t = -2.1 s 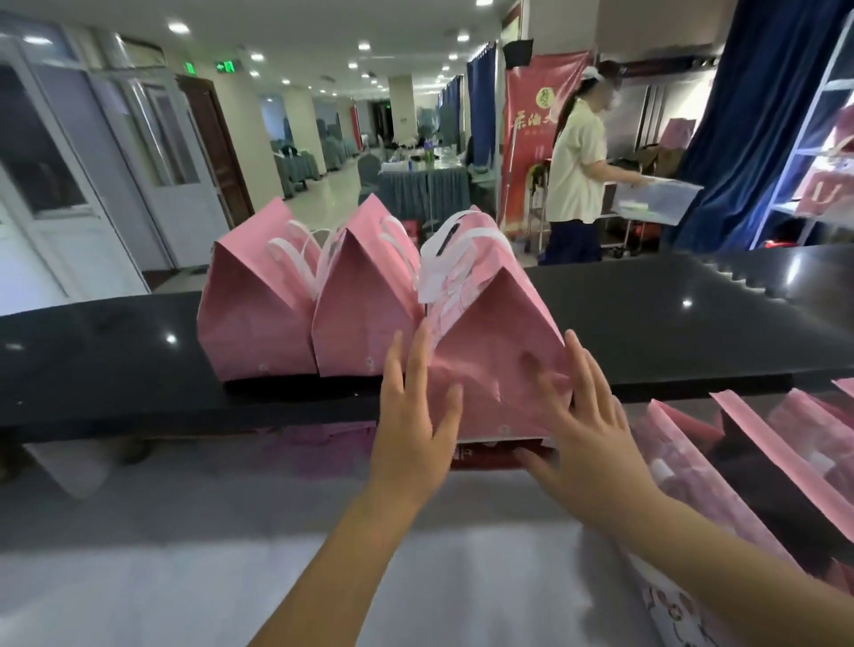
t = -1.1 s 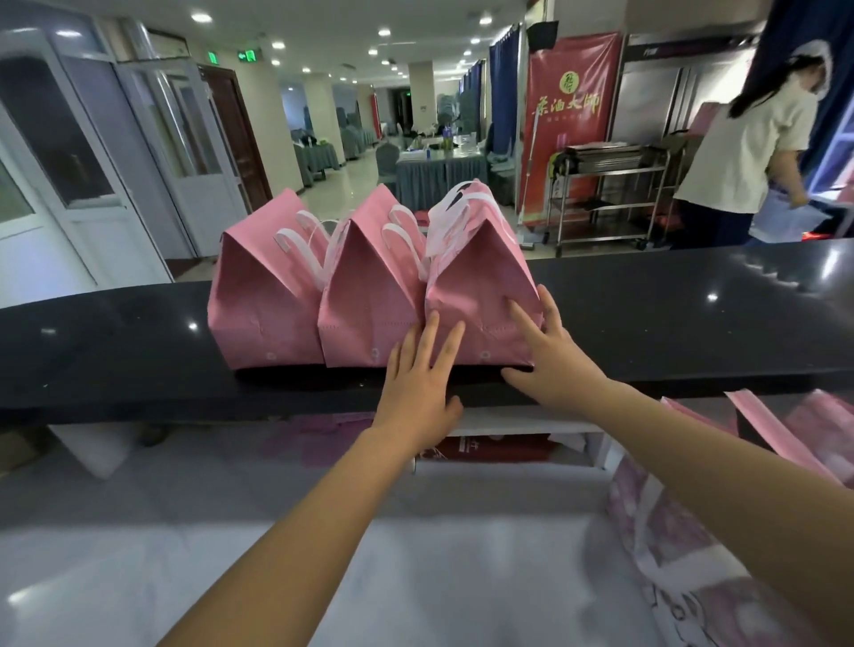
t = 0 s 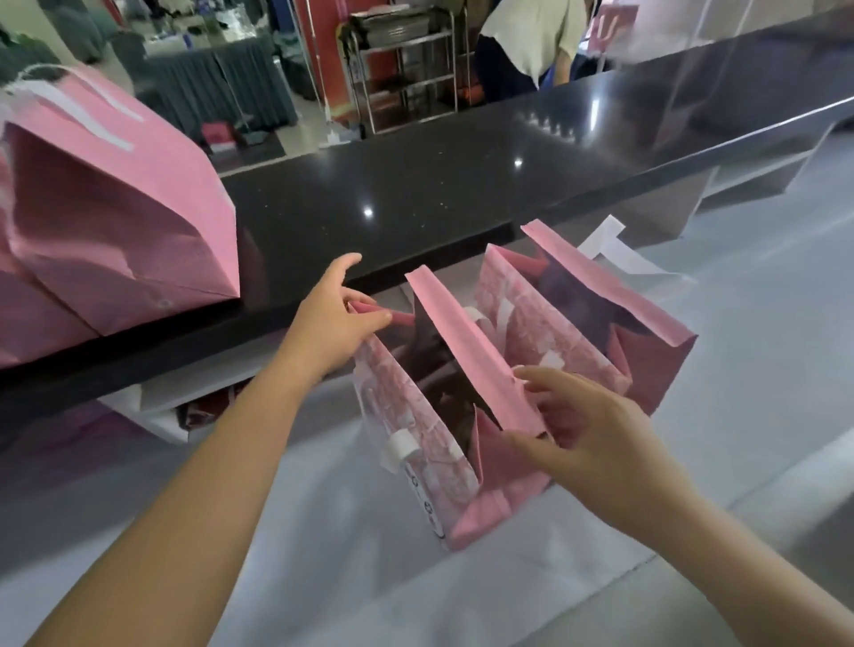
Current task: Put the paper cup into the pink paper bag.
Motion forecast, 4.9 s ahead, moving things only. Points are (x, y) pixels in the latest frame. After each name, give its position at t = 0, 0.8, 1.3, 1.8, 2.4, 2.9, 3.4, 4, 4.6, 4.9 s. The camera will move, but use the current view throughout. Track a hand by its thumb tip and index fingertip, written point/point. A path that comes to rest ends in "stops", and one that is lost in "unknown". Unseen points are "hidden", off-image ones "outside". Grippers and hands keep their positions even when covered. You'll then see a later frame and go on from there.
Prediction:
pink paper bag with cat print: (447, 407) outside hidden hidden hidden hidden hidden hidden hidden hidden
left hand: (395, 312)/(366, 254) outside unknown
right hand: (504, 442)/(507, 372) outside/(224, 607) outside outside outside outside outside outside unknown

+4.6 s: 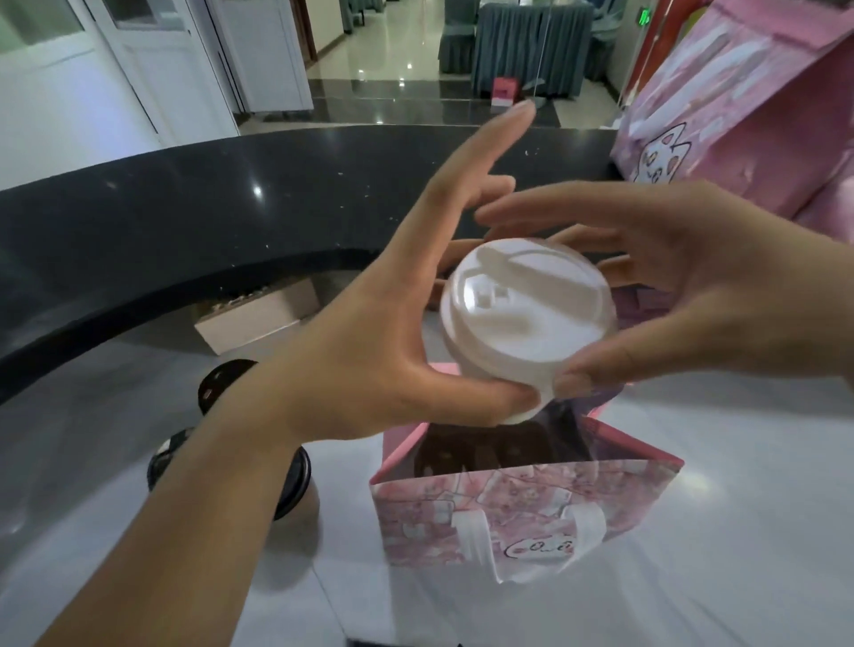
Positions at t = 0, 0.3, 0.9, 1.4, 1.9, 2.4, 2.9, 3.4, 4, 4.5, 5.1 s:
pink paper bag with cat print: (514, 491) (514, 491) (486, 504) (505, 473) (492, 466) (487, 475) (487, 481) (485, 471) stops
white paper cup with white lid: (527, 320) (555, 331) (528, 412) (454, 448) (441, 454) (432, 473) (433, 471) (441, 460) stops
brown paper cup with black lid: (298, 487) (298, 487) (298, 487) (298, 487) (298, 487) (298, 487) (298, 487) (298, 487) (284, 486) (323, 363) (561, 387)
left hand: (532, 399)/(511, 156) (505, 381)/(484, 226) (444, 548)/(463, 369) (442, 538)/(455, 333) (442, 539)/(452, 332) (441, 542)/(451, 337) (441, 536)/(443, 335) (310, 427)/(318, 405) (304, 522)/(291, 451) (384, 458)/(294, 243) (522, 455)/(520, 245)
right hand: (570, 388)/(479, 223) (578, 401)/(505, 245) (557, 506)/(470, 371) (458, 482)/(400, 407) (461, 477)/(407, 415) (444, 493)/(400, 430) (444, 490)/(395, 423) (474, 444)/(460, 365) (479, 459)/(464, 390) (527, 410)/(498, 302) (587, 484)/(510, 350)

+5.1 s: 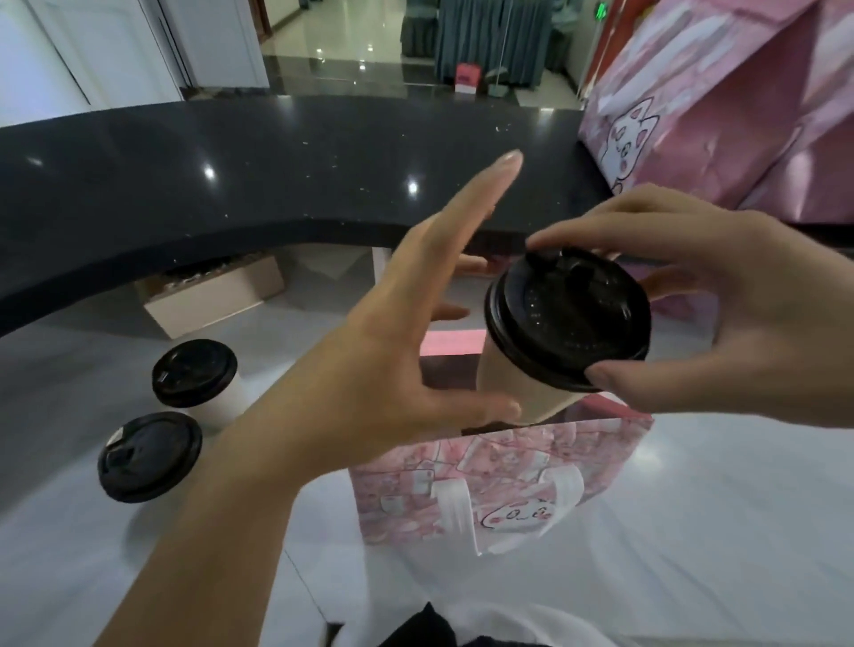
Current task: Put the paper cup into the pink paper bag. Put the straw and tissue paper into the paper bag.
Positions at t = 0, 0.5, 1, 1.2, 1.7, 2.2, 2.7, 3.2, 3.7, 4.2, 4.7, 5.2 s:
pink paper bag with cat print: (494, 467) (480, 443) (484, 434) (490, 430) (489, 433) (489, 435) (467, 442) (396, 485) stops
brown paper cup with black lid: (560, 334) (527, 361) (520, 412) (509, 427) (501, 447) (499, 429) (520, 412) hidden hidden hidden hidden hidden
left hand: (517, 409)/(520, 181) (474, 502)/(457, 317) (489, 516)/(470, 302) (491, 516)/(471, 304) (489, 510)/(474, 307) (489, 514)/(481, 314) (482, 444)/(470, 327) (289, 638)/(189, 555) outside outside outside outside
right hand: (590, 428)/(505, 299) (558, 437)/(498, 318) (534, 452)/(482, 378) (527, 451)/(477, 388) (525, 458)/(482, 422) (522, 444)/(484, 407) (511, 429)/(477, 372) (346, 646)/(274, 546) outside outside outside outside

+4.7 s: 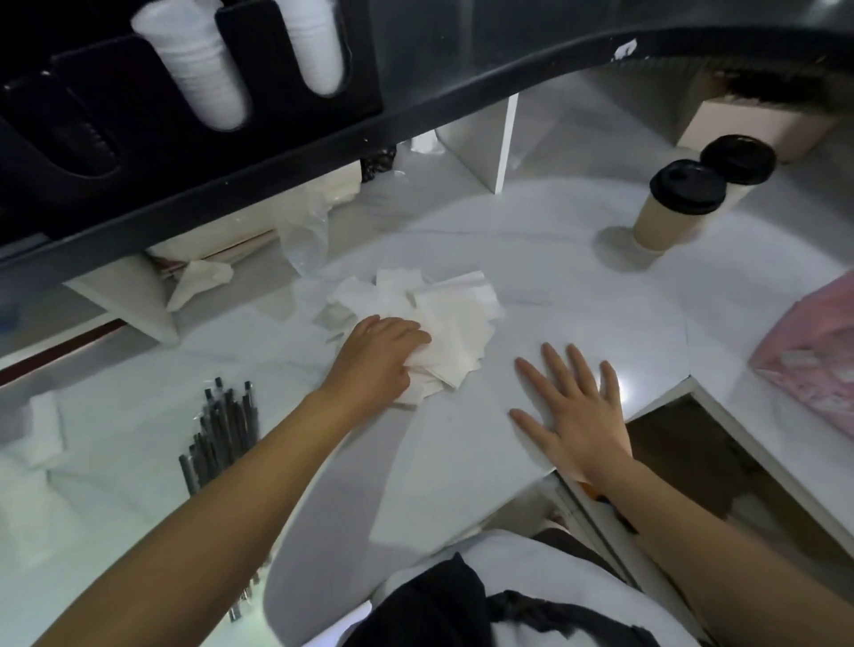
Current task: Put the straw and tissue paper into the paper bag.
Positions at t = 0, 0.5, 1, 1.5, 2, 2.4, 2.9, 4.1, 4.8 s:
white tissue paper: (447, 336) (446, 332) (491, 338) (568, 255) (578, 268) (572, 264) (549, 318) (424, 413) (366, 434)
left hand: (397, 370)/(421, 341) (428, 341)/(433, 327) (457, 317)/(464, 307) (441, 282)/(421, 257) (442, 298)/(447, 277) (480, 289)/(497, 275) (525, 299)/(533, 276) (397, 428)/(385, 408) (330, 447)/(318, 425)
right hand: (519, 406)/(525, 354) (527, 389)/(533, 324) (526, 317)/(523, 316) (584, 248)/(589, 240) (595, 260)/(595, 254) (584, 250)/(586, 244) (559, 286)/(560, 284) (453, 368)/(441, 362) (384, 403)/(368, 399)

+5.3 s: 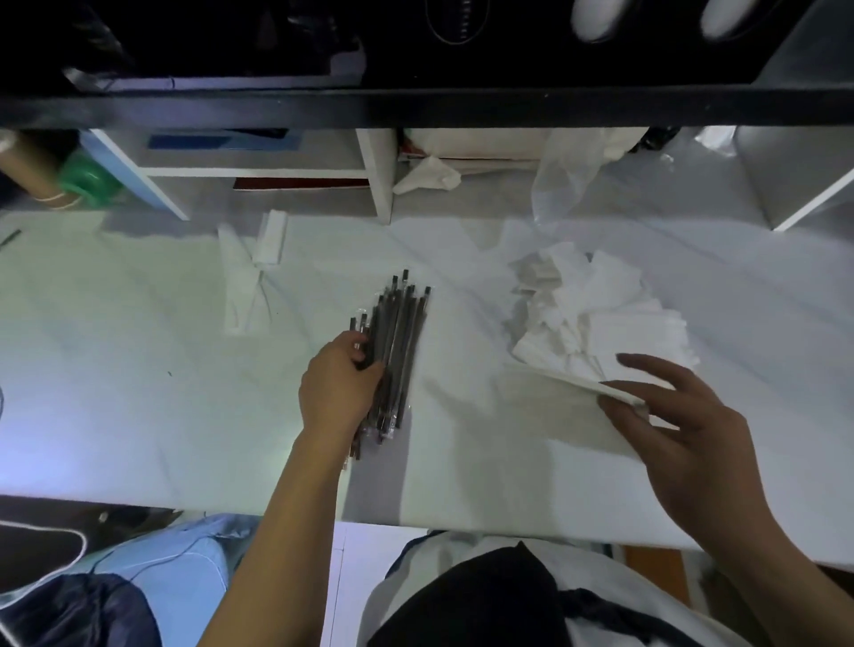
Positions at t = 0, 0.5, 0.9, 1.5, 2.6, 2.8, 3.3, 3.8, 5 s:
white tissue paper: (580, 394) (578, 400) (557, 414) (540, 426) (566, 477) (578, 471) (848, 644) outside hidden
pair of wrapped black straws: (374, 354) (369, 354) (377, 337) (487, 421) (541, 467) (585, 482) (817, 599) outside hidden
left hand: (379, 358)/(367, 336) (374, 341)/(374, 345) (379, 350)/(379, 350) (516, 417)/(522, 387) (546, 465)/(516, 437) (522, 375)/(520, 385) (788, 596)/(839, 592) outside unknown
right hand: (610, 403)/(598, 388) (607, 416)/(596, 402) (585, 430)/(578, 415) (552, 407)/(545, 388) (555, 450)/(549, 440) (607, 471)/(594, 452) outside/(834, 577) outside unknown

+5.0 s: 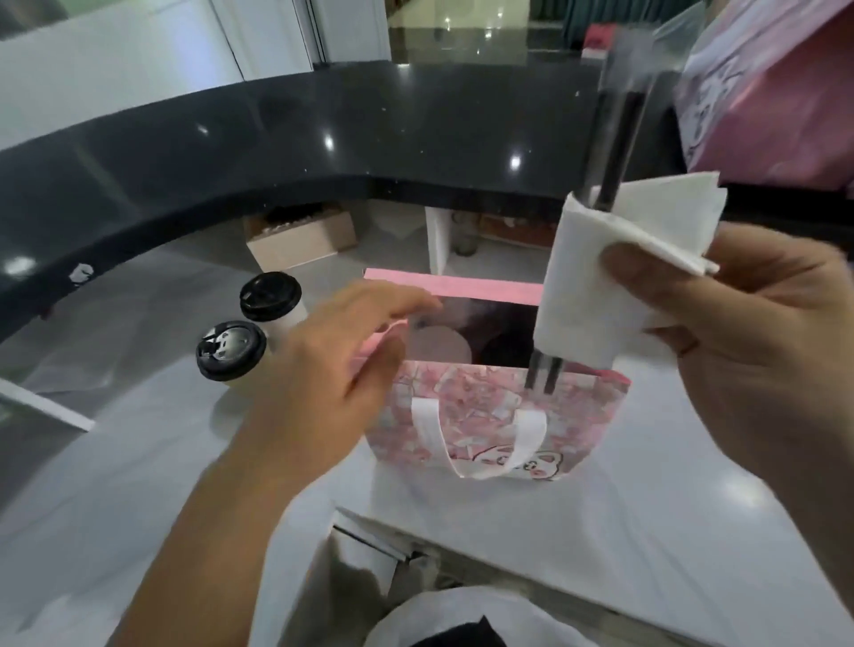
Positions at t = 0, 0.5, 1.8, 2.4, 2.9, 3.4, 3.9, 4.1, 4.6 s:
pink paper bag with cat print: (487, 394) (492, 399) (453, 361) (463, 373) (501, 411) (656, 495) (737, 554) (733, 557) (759, 572)
white tissue paper: (624, 267) (488, 302) hidden hidden hidden hidden hidden hidden hidden
pair of wrapped black straws: (594, 213) (439, 284) hidden hidden hidden hidden hidden hidden hidden
left hand: (408, 329)/(438, 298) (408, 425)/(432, 272) (396, 357)/(397, 278) (395, 382)/(374, 260) (424, 368)/(434, 322) (539, 408)/(557, 378) (589, 427)/(625, 407) (596, 433)/(632, 421) (592, 434)/(649, 446)
right hand: (642, 264)/(632, 217) (484, 302)/(460, 288) (553, 388)/(629, 232) (553, 409)/(574, 301) (624, 406)/(628, 351) (853, 508)/(823, 440) outside outside outside

